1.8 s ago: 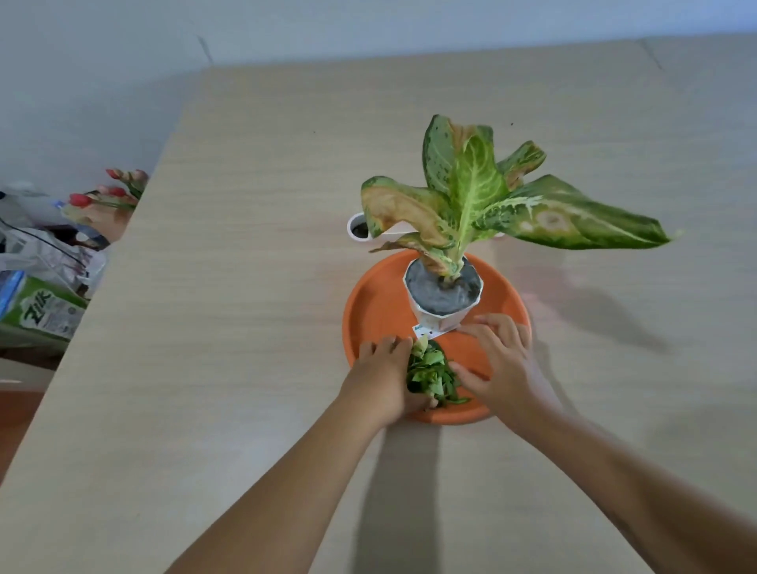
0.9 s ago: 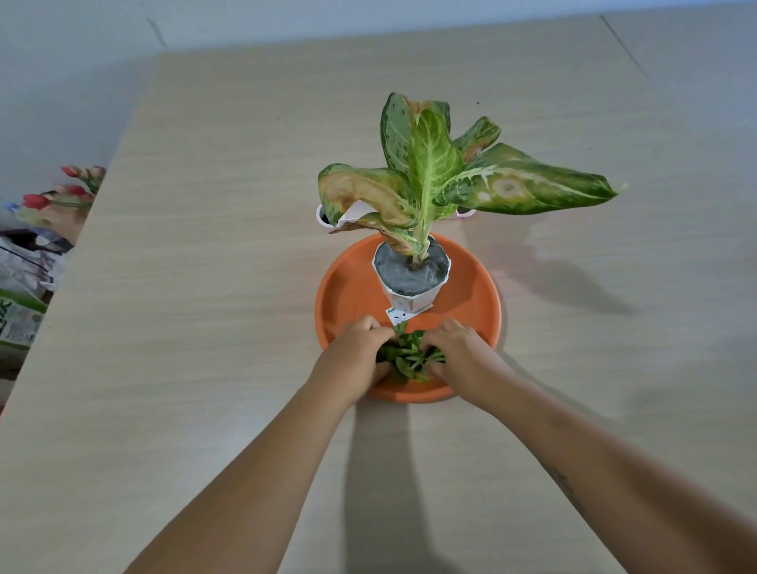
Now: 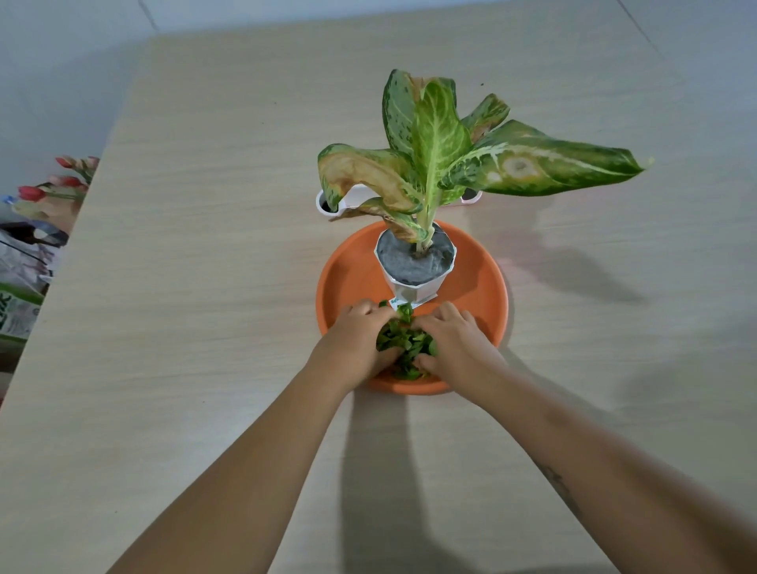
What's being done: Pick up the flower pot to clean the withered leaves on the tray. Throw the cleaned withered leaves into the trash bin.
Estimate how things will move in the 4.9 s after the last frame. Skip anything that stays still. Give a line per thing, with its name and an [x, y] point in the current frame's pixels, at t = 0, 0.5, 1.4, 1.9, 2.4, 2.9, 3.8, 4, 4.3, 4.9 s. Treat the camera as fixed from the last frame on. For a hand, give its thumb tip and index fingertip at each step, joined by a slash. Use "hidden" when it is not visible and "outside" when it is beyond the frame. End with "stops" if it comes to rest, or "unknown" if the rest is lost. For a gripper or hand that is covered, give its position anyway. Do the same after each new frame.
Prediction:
bunch of light green leaves: [395, 338] [390, 324] [394, 327] [519, 380] outside outside outside outside hidden hidden
bunch of dark green leaves: [420, 344] [433, 328] [455, 331] [606, 398] outside outside outside outside hidden hidden
left hand: [401, 351]/[399, 314] [386, 334]/[391, 324] [402, 329]/[403, 324] [532, 382]/[532, 376] outside outside outside outside outside outside
right hand: [419, 359]/[412, 322] [431, 330]/[423, 326] [447, 331]/[440, 321] [592, 398]/[583, 378] outside outside outside outside outside outside

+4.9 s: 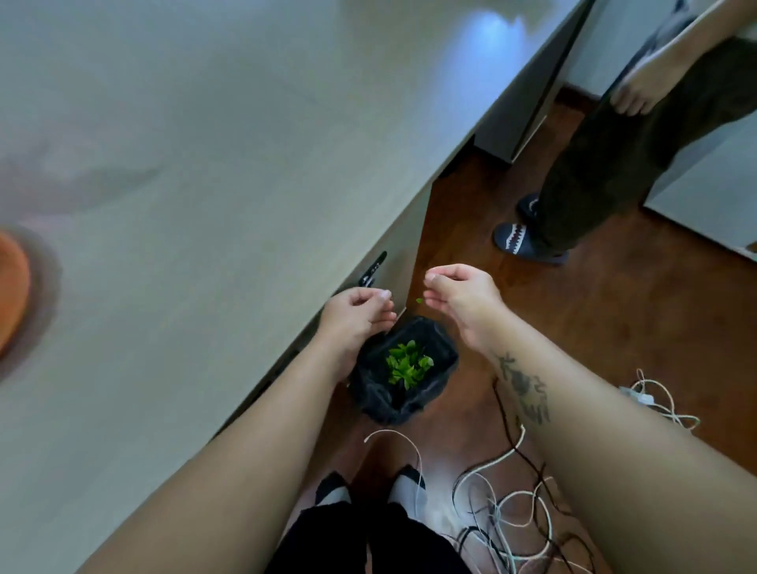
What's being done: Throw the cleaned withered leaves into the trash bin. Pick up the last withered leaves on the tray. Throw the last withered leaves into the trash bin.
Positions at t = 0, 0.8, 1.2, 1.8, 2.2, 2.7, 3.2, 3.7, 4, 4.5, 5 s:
small clump of leaf scraps: outside outside outside outside outside outside outside outside outside outside [262, 276]
small clump of leaf scraps: outside outside outside outside outside outside outside outside outside outside [313, 248]
left hand: [389, 295]/[390, 299] outside outside outside outside outside outside outside outside outside [283, 274]/[282, 267]
right hand: [428, 278]/[426, 277] [32, 302]/[24, 303] outside outside outside outside outside outside outside [25, 275]/[13, 269] [327, 259]/[322, 252]

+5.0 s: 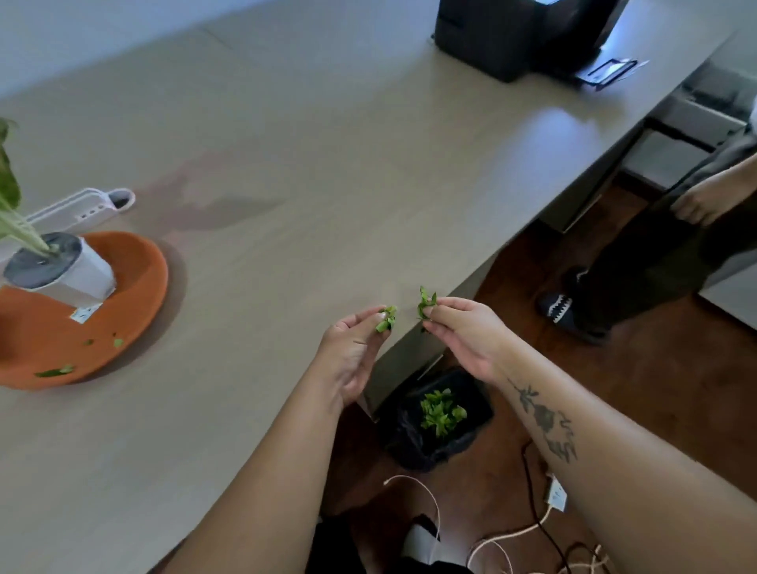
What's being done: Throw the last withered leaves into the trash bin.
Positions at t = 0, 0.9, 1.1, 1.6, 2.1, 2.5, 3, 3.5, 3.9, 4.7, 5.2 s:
small clump of leaf scraps: [387, 318] [443, 403] [446, 410] hidden hidden hidden hidden hidden hidden hidden hidden
small clump of leaf scraps: [426, 303] [472, 406] [468, 410] hidden hidden hidden hidden hidden hidden hidden hidden
left hand: [386, 317]/[387, 311] [441, 405]/[443, 404] [441, 407]/[449, 409] [455, 376]/[455, 381] [360, 322]/[357, 329] [105, 342]/[101, 347] [81, 359]/[66, 352] [77, 343]/[78, 343] [99, 338]/[96, 338] [66, 362]/[74, 358] [62, 347]/[65, 349]
right hand: [424, 311]/[421, 304] [474, 405]/[473, 402] [479, 406]/[473, 407] [498, 365]/[493, 367] [393, 302]/[391, 306] [185, 321]/[181, 322] [128, 336]/[132, 331] [132, 318]/[121, 325] [129, 328]/[127, 331] [119, 330]/[120, 329] [121, 318]/[122, 323]

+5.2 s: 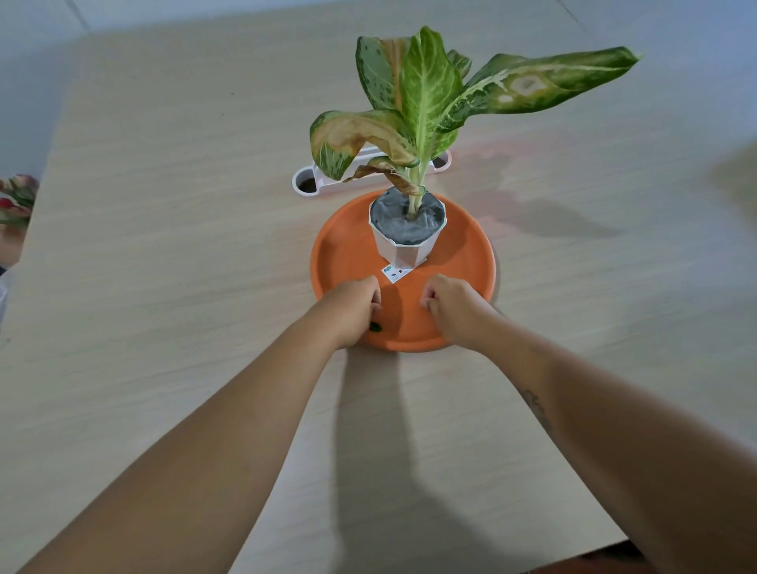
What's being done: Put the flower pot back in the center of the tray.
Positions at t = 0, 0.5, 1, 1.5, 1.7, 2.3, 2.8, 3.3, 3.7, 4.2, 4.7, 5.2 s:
narrow dark green leaf: [374, 327] [375, 326] [405, 316] [591, 365] [710, 437] outside [664, 532] hidden hidden hidden hidden hidden
tiny pale green leaf scrap: hidden hidden hidden [678, 396] outside outside [734, 559] hidden hidden hidden hidden hidden
left hand: [372, 304]/[376, 307] [376, 326]/[377, 321] [401, 310]/[402, 314] [580, 356]/[585, 369] [693, 423]/[702, 441] outside [661, 534]/[658, 530] [669, 514]/[664, 518] outside [638, 428]/[598, 365] [404, 369]/[354, 322] [387, 343]/[342, 299]
right hand: [430, 299]/[425, 302] [436, 290]/[430, 290] [456, 288]/[453, 290] [632, 358]/[631, 356] [751, 427]/[749, 428] outside [697, 538]/[710, 551] [720, 542]/[710, 547] outside outside/[754, 360] [447, 273]/[450, 233] [403, 248]/[402, 215]

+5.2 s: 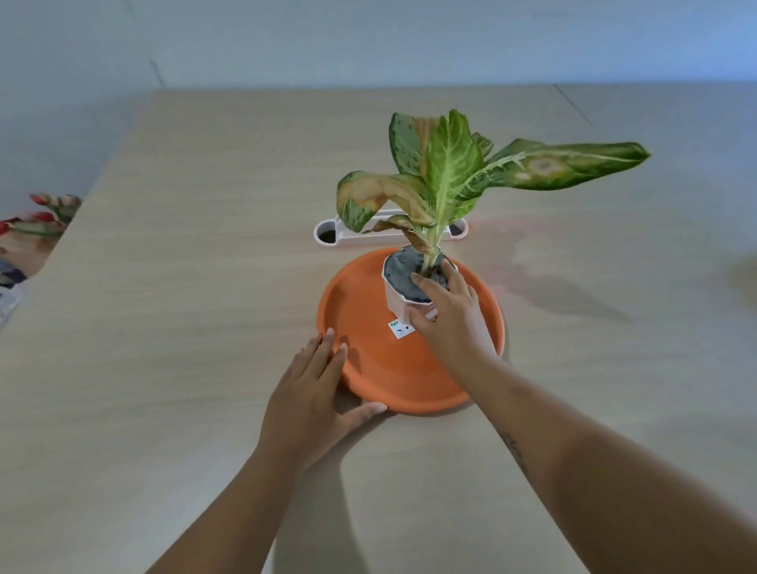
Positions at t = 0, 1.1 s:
potted plant in white pot: [416, 285] [422, 269]
round orange tray: [410, 330] [415, 302]
left hand: [382, 404]/[342, 350] [391, 368]/[335, 311]
right hand: [411, 307]/[413, 275] [447, 331]/[462, 279]

